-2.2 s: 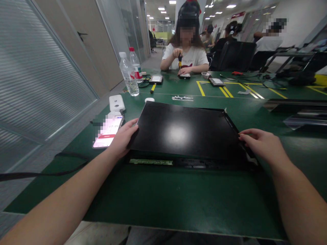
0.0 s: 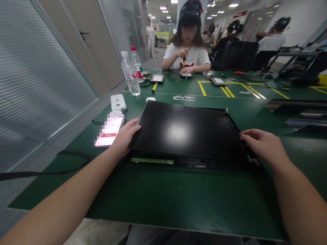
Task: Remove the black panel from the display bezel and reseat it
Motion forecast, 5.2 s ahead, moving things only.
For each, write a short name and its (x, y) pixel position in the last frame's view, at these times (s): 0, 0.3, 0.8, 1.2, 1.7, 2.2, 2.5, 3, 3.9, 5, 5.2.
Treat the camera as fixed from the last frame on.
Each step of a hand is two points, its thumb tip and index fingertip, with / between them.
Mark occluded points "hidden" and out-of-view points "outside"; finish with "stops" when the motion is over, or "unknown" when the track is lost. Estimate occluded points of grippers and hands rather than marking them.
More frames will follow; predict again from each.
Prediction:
left hand: (143, 128)/(144, 118) (143, 128)/(144, 119) (142, 125)/(145, 117) (143, 128)/(145, 118) (145, 131)/(144, 125) (146, 133)/(144, 126) (146, 134)/(145, 128) (145, 134)/(145, 127) (146, 134)/(145, 127) (148, 150)/(153, 137) (146, 155)/(154, 140)

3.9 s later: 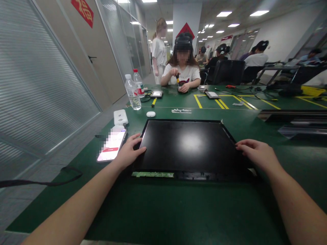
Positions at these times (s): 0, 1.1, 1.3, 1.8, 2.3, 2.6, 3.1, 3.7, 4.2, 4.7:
left hand: (147, 147)/(145, 140) (149, 164)/(154, 150) (147, 168)/(155, 152) (146, 167)/(155, 157) (147, 166)/(154, 155) (146, 147)/(145, 138) (140, 146)/(145, 141) (140, 147)/(145, 141) (141, 145)/(144, 137) (140, 145)/(144, 141)

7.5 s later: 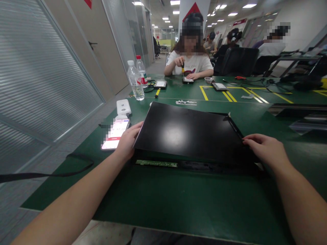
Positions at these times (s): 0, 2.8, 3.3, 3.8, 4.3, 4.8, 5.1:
thin black display panel: (190, 131) hidden (281, 125) (279, 125) (275, 125) stops
left hand: (147, 129)/(149, 124) (154, 142)/(154, 133) stops

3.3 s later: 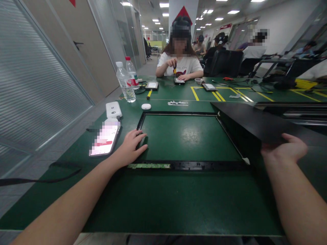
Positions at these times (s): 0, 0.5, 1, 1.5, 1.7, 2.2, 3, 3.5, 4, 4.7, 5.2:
thin black display panel: (264, 122) (262, 122) (259, 122) (258, 122) (258, 122) (258, 121) (240, 115) (208, 123) (180, 129) (176, 128) (178, 130)
left hand: (147, 145)/(147, 136) (147, 146)/(147, 137) (147, 146)/(147, 137) (147, 146)/(147, 137) (147, 146)/(147, 137) (147, 146)/(147, 137) (140, 134)/(141, 128) (126, 122)/(134, 122) (115, 124)/(121, 115) (127, 123)/(133, 113) (134, 126)/(139, 120)
right hand: (279, 133)/(285, 132) (270, 136)/(278, 135) (267, 136)/(276, 136) (263, 137)/(271, 135) (263, 138)/(270, 135) (264, 136)/(272, 134) (263, 131)/(271, 126) (262, 130)/(257, 126) (236, 133)/(233, 134) (237, 130)/(235, 126) (235, 131)/(235, 126)

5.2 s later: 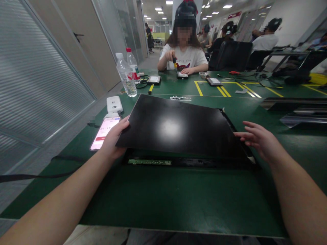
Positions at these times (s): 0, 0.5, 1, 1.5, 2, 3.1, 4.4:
left hand: (134, 121)/(140, 115) (137, 124)/(141, 118) (140, 124)/(143, 118) (139, 124)/(142, 120) (138, 125)/(141, 121) (141, 127)/(143, 123) (142, 128)/(142, 122)
right hand: (241, 128)/(241, 123) (241, 128)/(242, 124) (240, 129)/(241, 125) (238, 130)/(239, 126) (237, 131)/(237, 128) (236, 134)/(236, 131) (238, 130)/(235, 130)

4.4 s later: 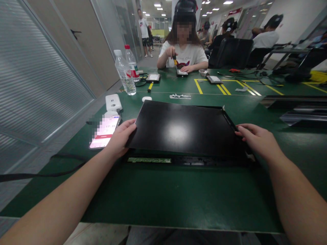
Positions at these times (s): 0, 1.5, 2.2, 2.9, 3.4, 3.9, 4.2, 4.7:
left hand: (141, 126)/(141, 120) (140, 129)/(140, 126) (144, 135)/(140, 129) (144, 135)/(140, 130) (144, 135)/(141, 130) (145, 137)/(142, 124) (145, 150)/(146, 129) (144, 155)/(151, 140)

